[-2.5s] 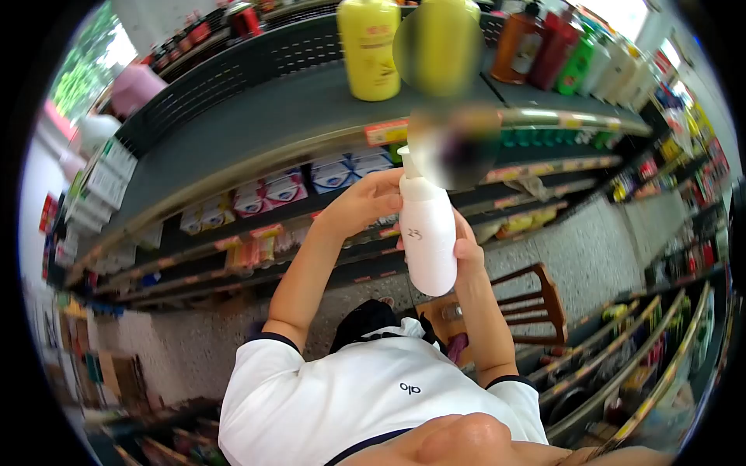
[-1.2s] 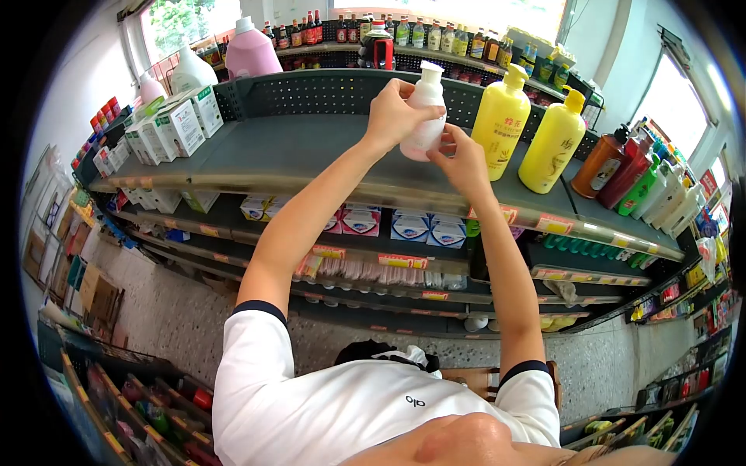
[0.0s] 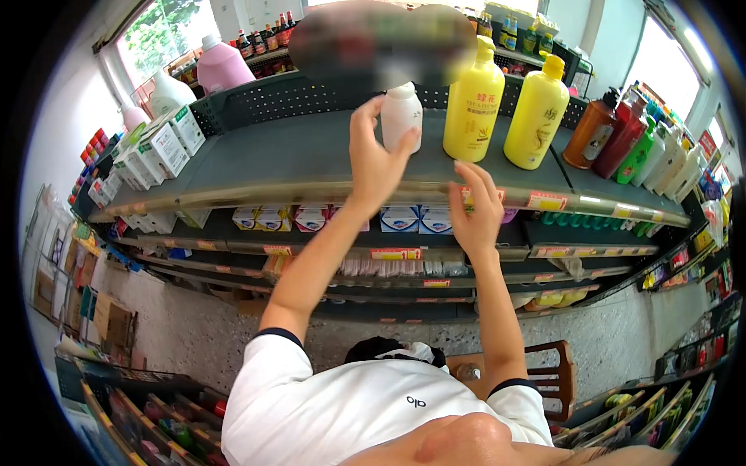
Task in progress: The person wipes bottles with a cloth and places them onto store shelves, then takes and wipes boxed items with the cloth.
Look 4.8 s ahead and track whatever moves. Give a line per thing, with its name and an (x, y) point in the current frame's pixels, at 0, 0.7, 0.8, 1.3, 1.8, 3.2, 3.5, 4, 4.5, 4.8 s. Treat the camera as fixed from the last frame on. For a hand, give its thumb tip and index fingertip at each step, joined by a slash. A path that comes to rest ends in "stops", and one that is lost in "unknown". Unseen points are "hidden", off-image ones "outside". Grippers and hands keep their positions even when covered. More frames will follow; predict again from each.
clear pump bottle: (469, 373) (469, 373) (469, 373) (471, 371) (475, 369) (257, 137) (305, 119) (319, 126) stops
left hand: (414, 131)/(381, 104) (487, 356)/(491, 352) (479, 366)/(484, 357) (464, 381)/(476, 360) (475, 377)/(480, 359) (243, 158)/(249, 110) (294, 131)/(309, 100) (306, 138)/(317, 108) (169, 152)/(166, 143) (143, 170)/(131, 168)
right hand: (456, 184)/(460, 164) (522, 376)/(528, 370) (511, 386)/(517, 381) (471, 393)/(479, 390) (475, 385)/(490, 378) (256, 171)/(279, 114) (299, 140)/(321, 103) (318, 143)/(331, 113) (239, 150)/(241, 118) (180, 152)/(184, 120)

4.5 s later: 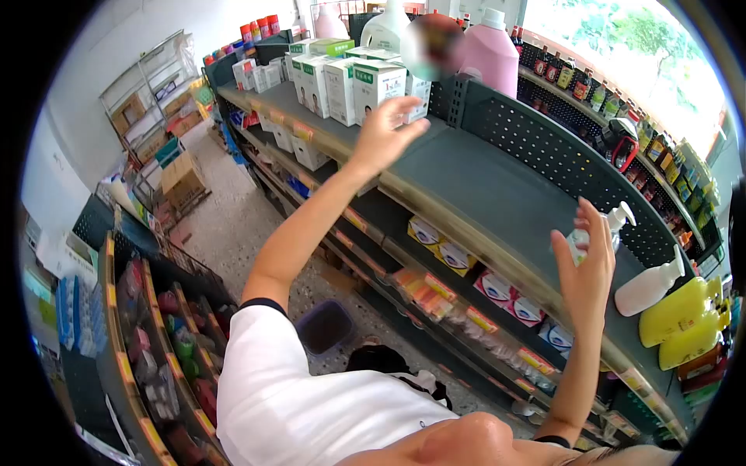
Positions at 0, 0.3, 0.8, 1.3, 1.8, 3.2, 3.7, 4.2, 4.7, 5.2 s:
bunch of white-green bulb boxes: (375, 91) (375, 91) (378, 92) (374, 91) (452, 82) outside stops
left hand: (425, 123)/(419, 103) (343, 99)/(323, 83) (360, 108)/(328, 83) (358, 99)/(341, 82) (429, 87)/(416, 58) outside/(508, 462) (478, 463)/(496, 453) (480, 440)/(496, 427) (448, 329)/(459, 312) (319, 112)/(301, 91)
right hand: (558, 236)/(582, 204) (431, 129)/(453, 93) (401, 101)/(437, 89) (397, 97)/(419, 75) (497, 96)/(539, 70) outside outside outside (545, 380)/(562, 376) (395, 107)/(417, 77)

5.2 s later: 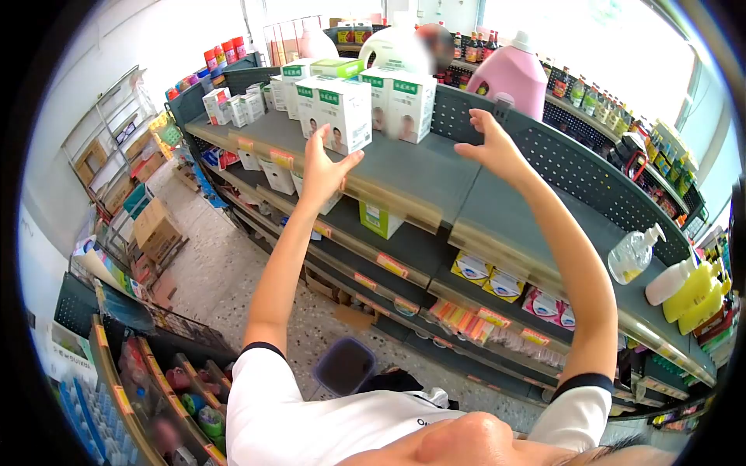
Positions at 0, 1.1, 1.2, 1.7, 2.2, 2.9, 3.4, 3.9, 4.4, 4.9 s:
row of three white-green bulb boxes: (338, 113) (350, 113) (353, 115) (379, 106) (668, 279) outside outside outside stops
left hand: (359, 154)/(326, 126) (318, 114)/(311, 102) (319, 114)/(312, 102) (339, 108)/(336, 96) (629, 186)/(629, 161) outside/(601, 459) (556, 453)/(568, 445) (552, 454)/(567, 444) (545, 449)/(555, 434) (550, 422)/(559, 409)
right hand: (458, 148)/(472, 110) (407, 128)/(430, 109) (402, 138)/(424, 116) (429, 143)/(443, 106) (693, 333)/(716, 286) outside outside outside outside (549, 425)/(560, 420)

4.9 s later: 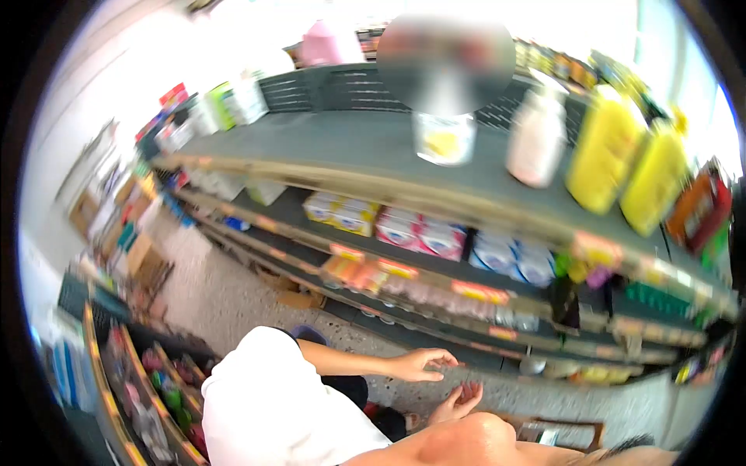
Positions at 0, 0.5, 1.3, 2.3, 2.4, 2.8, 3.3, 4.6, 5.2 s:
white-green 20W bulb box: (248, 100) (248, 100) (250, 97) (541, 413) (531, 424) (498, 448) outside (470, 435) (470, 435)
left hand: (440, 379)/(455, 364) (208, 167)/(209, 150) (249, 95)/(232, 93) (522, 431)/(552, 392) (515, 436)/(543, 406) (489, 453)/(510, 434) outside/(491, 454) (453, 439)/(476, 426) (455, 437)/(478, 424)
right hand: (460, 389)/(479, 384) (267, 143)/(257, 122) (265, 147)/(259, 128) outside outside outside (467, 465)/(474, 464) (392, 433)/(394, 435) (376, 419)/(376, 418)

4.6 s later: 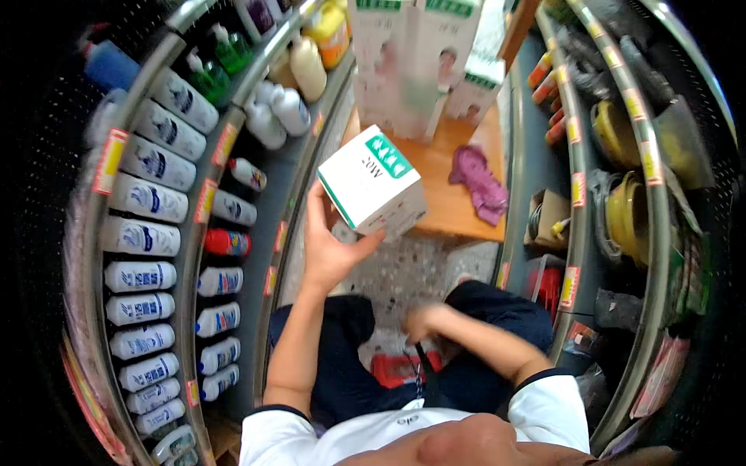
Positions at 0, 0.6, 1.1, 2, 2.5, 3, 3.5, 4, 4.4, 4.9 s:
purple cloth: (479, 183) (479, 183) (479, 183) (479, 183) (479, 183) (467, 164) (477, 163) (401, 179) (427, 164) (475, 172)
white-green 20W bulb box: (373, 186) (380, 185) (384, 149) (388, 157) (394, 163) (403, 154) (409, 167) (405, 161) (398, 168) (406, 174)
left hand: (381, 233)/(336, 175) (384, 227)/(344, 173) (374, 187)/(353, 131) (386, 195)/(352, 128) (391, 201)/(362, 138) (396, 195)/(369, 132) (394, 204)/(373, 145) (403, 203)/(370, 152) (395, 205)/(369, 156) (397, 211)/(371, 159)
right hand: (408, 347)/(414, 337) (394, 358)/(394, 356) (399, 335)/(401, 334) (396, 365)/(389, 338) outside/(338, 452) (465, 171)/(470, 146) (488, 153)/(480, 138) (416, 205)/(403, 181) (437, 187)/(429, 163) (494, 160)/(482, 137)

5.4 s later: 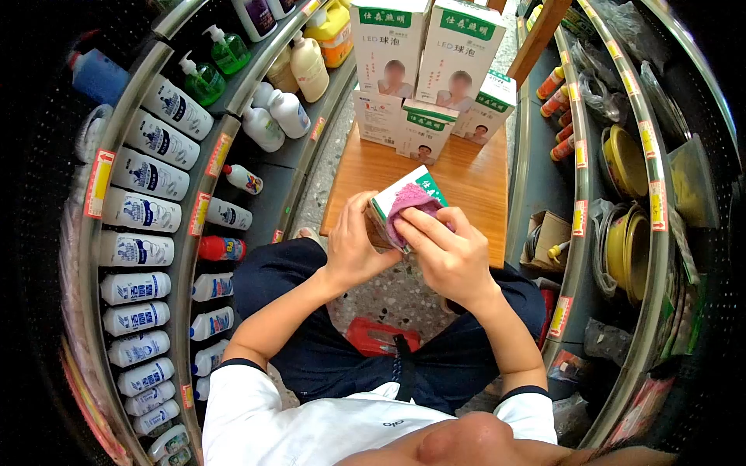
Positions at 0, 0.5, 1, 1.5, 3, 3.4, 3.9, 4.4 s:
purple cloth: (411, 207) (463, 178) (411, 198) (421, 185) (482, 170) (478, 214) (468, 213) (462, 211)
white-green 20W bulb box: (404, 204) (407, 214) (404, 206) (405, 223) (404, 198) (389, 188) (373, 191) (371, 196)
left hand: (397, 245)/(375, 193) (394, 248)/(373, 193) (400, 248)/(382, 192) (401, 248)/(388, 194) (399, 236)/(369, 179) (392, 217)/(351, 170) (373, 202)/(336, 167) (366, 204)/(335, 169)
right hand: (419, 247)/(403, 220) (470, 199)/(461, 177) (416, 245)/(398, 220) (420, 225)/(405, 195) (488, 185)/(480, 162) (497, 190)/(484, 167) (469, 202)/(472, 190) (485, 213)/(494, 211)

